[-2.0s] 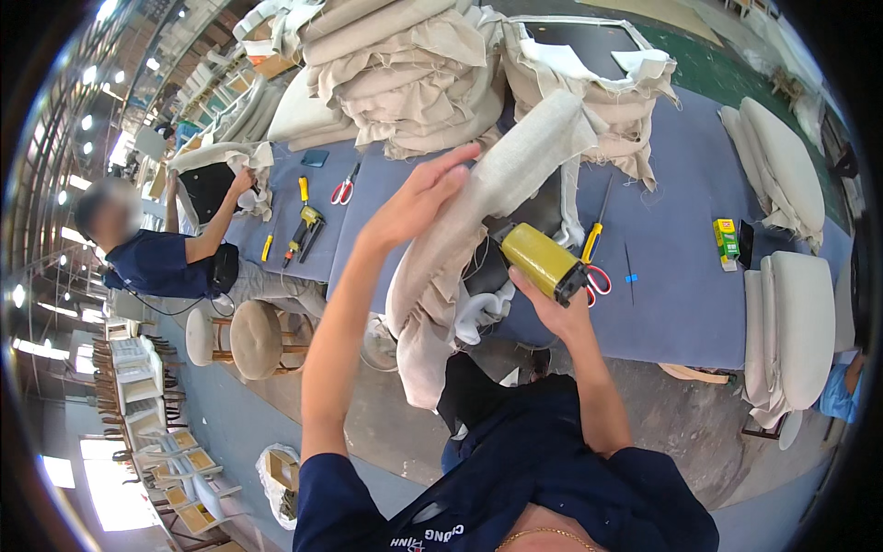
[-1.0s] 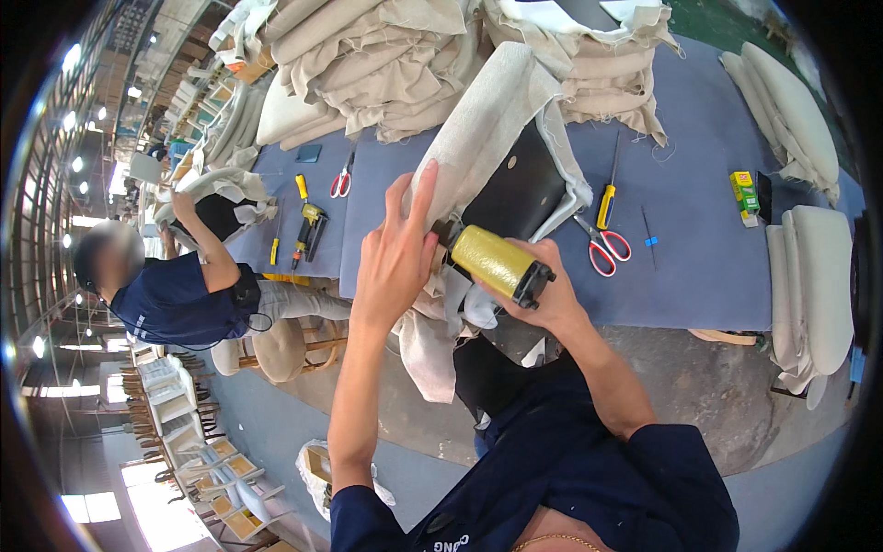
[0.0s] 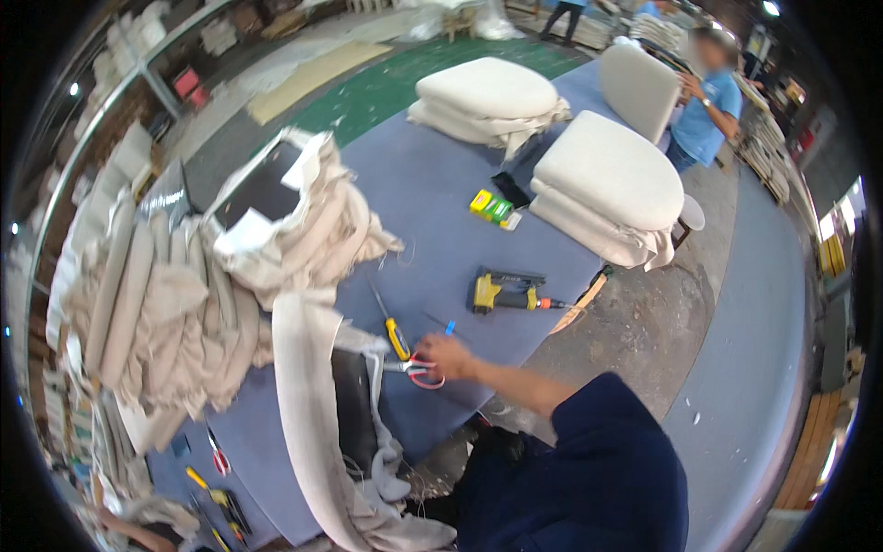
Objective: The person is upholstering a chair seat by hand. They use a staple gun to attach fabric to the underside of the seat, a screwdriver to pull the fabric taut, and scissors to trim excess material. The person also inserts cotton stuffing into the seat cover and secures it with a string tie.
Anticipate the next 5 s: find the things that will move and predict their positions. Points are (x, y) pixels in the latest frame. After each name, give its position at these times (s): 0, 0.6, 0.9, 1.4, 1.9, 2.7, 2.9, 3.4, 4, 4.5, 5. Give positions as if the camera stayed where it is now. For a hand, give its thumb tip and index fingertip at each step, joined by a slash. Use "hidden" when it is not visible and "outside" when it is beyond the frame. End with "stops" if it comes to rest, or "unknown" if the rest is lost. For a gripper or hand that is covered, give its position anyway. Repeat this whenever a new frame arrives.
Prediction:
beige fabric-covered chair seat: (328, 421) (419, 415) (354, 413) (358, 441) (357, 428) (351, 422) (329, 414) (282, 431) (257, 465) (252, 420) (246, 433)
yellow-handled screwdriver: (390, 324) (390, 324) (390, 324) (390, 324) (390, 324) (390, 324) (390, 324) (399, 328) (377, 300) (220, 270) (206, 266)
left hand: (364, 532)/(344, 513) (397, 476)/(404, 471) (382, 484)/(389, 481) (373, 521)/(381, 525) (329, 381)/(317, 377) (309, 387)/(289, 373) (284, 389)/(258, 362) (273, 469)/(223, 453) (278, 480)/(209, 434) (241, 386)/(207, 341) (244, 413)/(209, 362)
right hand: (430, 374)/(420, 352) (422, 288)/(391, 289) (329, 278)/(307, 306) (437, 415)/(437, 399) (403, 399)/(410, 382) (423, 403)/(436, 398) (421, 398)/(431, 391) (400, 333)/(407, 325) (378, 301)/(380, 294) (226, 252)/(232, 246) (222, 244)/(221, 239)

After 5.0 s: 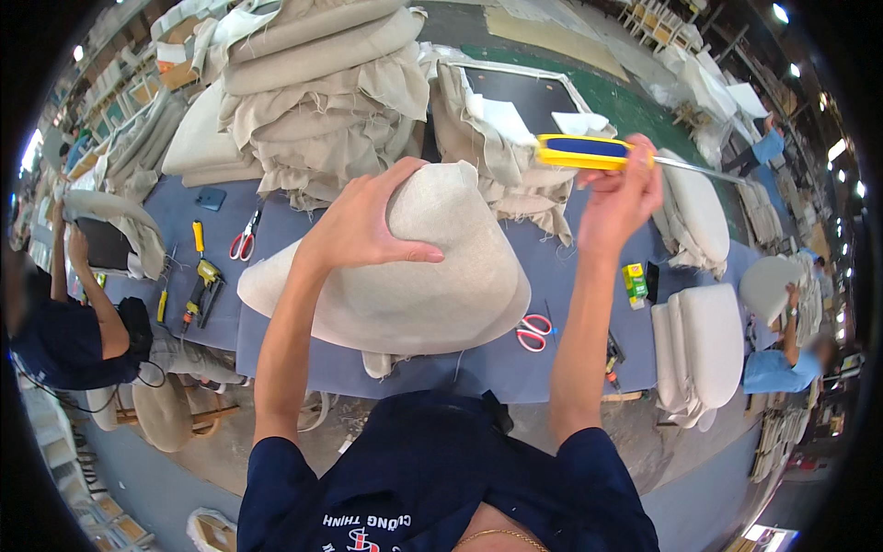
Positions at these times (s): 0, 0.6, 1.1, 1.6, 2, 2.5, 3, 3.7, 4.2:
beige fabric-covered chair seat: (407, 273) (472, 269) (476, 287) (419, 265) (391, 293) (369, 296) (413, 303) (411, 300) (407, 307)
yellow-handled screwdriver: (628, 156) (565, 338) (573, 304) (574, 297) stops
long metal upholstery needle: (549, 317) (549, 317) (549, 317) hidden hidden hidden (510, 304) (497, 289) (485, 303)
left hand: (439, 258)/(431, 175) (463, 200)/(469, 182) (390, 309)/(405, 238) (425, 259)/(435, 190) (414, 277)/(427, 212) (399, 229)/(395, 204) (467, 185)/(470, 215) (460, 176)/(477, 207) (458, 174)/(474, 198)
right hand: (613, 143)/(600, 130) (568, 330)/(561, 328) (551, 317)/(556, 319) (544, 341)/(551, 329) (554, 340)/(557, 334) (575, 299)/(578, 303) (501, 252)/(506, 237) (499, 245)/(493, 232) (486, 240)/(469, 236)

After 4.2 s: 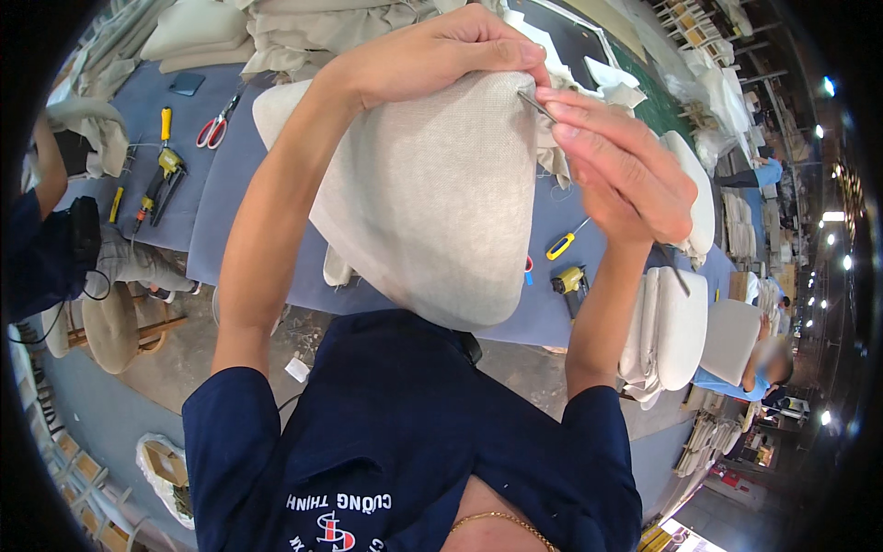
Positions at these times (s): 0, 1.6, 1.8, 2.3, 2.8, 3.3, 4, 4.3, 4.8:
beige fabric-covered chair seat: (428, 196) (407, 214) (407, 254) (417, 296) (424, 297) (423, 289) (416, 283) (413, 281) (408, 278)
red and white scissors: (530, 268) (541, 296) (537, 350) (488, 377) (465, 396) (466, 396) (474, 391) (465, 375) (475, 362)
long metal upholstery needle: (607, 190) hidden hidden hidden hidden hidden (540, 244) stops
left hand: (542, 51)/(540, 88) (469, 227)/(463, 160) (420, 335)/(429, 328) (438, 360)/(441, 334) (453, 365)/(452, 363) (448, 356)/(460, 348) (450, 345)/(454, 341) (448, 351)/(453, 346) (452, 344)/(453, 342)
right hand: (559, 132)/(556, 116) (538, 290)/(535, 287) (526, 358)/(526, 348) (485, 376)/(474, 387) (474, 387)/(460, 411) (476, 385)/(464, 414) (479, 382)/(472, 411) (468, 362)/(460, 391) (475, 347)/(469, 378)

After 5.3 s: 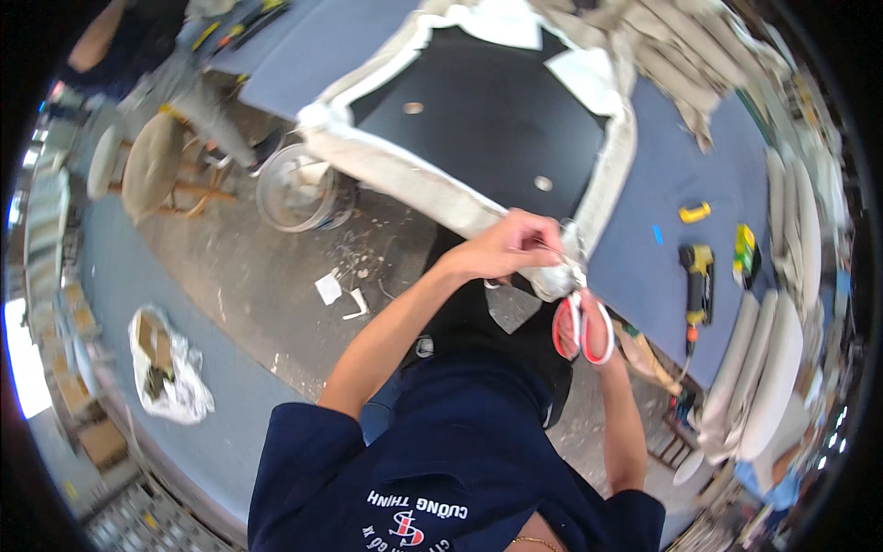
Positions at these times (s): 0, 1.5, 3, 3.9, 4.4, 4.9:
beige fabric-covered chair seat: (476, 131) (525, 146) (527, 176) (590, 205) stops
red and white scissors: (581, 310) (583, 343) (642, 259) stops
left hand: (558, 264)/(551, 262) (544, 281)/(545, 273) (353, 163)/(343, 136) (576, 287)/(592, 281) (585, 281)/(590, 276) (585, 268)/(586, 261)
right hand: (584, 286)/(572, 329) (580, 324)/(562, 342) (579, 289)/(601, 265) (579, 293)/(605, 272) (573, 285)/(598, 268) (579, 280)/(593, 267)

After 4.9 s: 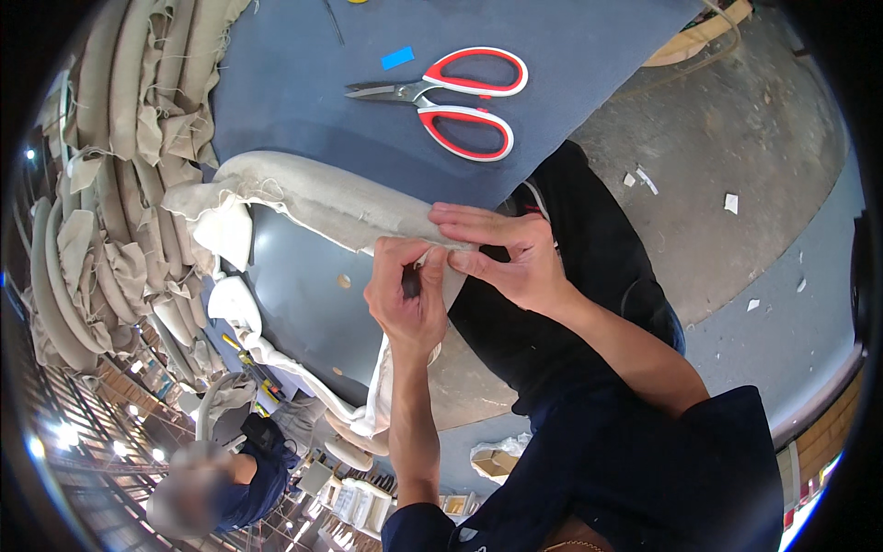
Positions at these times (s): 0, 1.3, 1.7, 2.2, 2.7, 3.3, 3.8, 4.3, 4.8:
beige fabric-covered chair seat: (324, 283) (316, 271) (313, 287) (309, 293) (308, 285) (313, 297) (316, 310) (322, 299) (329, 303)
yellow pneumatic staple gun: outside outside outside outside outside outside outside outside (499, 276)
left hand: (441, 247)/(429, 247) (440, 241)/(432, 244) (430, 239)/(422, 234) (435, 249)/(423, 244) (429, 236)/(421, 244) (428, 211)/(420, 220) (430, 203)/(425, 207) (430, 186)/(422, 181) (425, 183)/(417, 182)
right hand: (456, 262)/(442, 228) (445, 254)/(437, 222) (444, 244)/(433, 222) (442, 245)/(431, 233) (440, 242)/(434, 208) (444, 219)/(433, 200) (504, 2)/outside outside (507, 253)/(515, 229)

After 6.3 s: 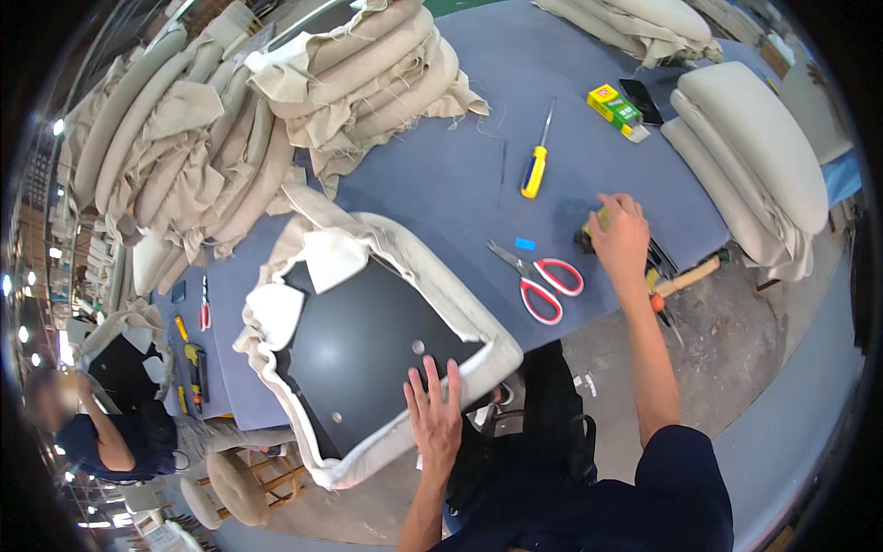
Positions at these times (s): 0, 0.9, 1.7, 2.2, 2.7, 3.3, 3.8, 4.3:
beige fabric-covered chair seat: (370, 345) (177, 217) (176, 205) (169, 190) (172, 210) (155, 230) (159, 219) (141, 208)
yellow-handled screwdriver: (539, 155) outside outside outside hidden (446, 114) (291, 135) (268, 129)
left hand: (441, 398)/(449, 364) (221, 161)/(183, 123) (224, 155)/(194, 112) (221, 173)/(190, 117) (225, 205)/(190, 139) (188, 258)/(154, 203) (150, 269)/(136, 210) (109, 148)/(144, 132)
right hand: (588, 219)/(599, 191) outside outside outside outside (405, 93)/(410, 118) (245, 134)/(258, 154) (233, 126)/(242, 145)

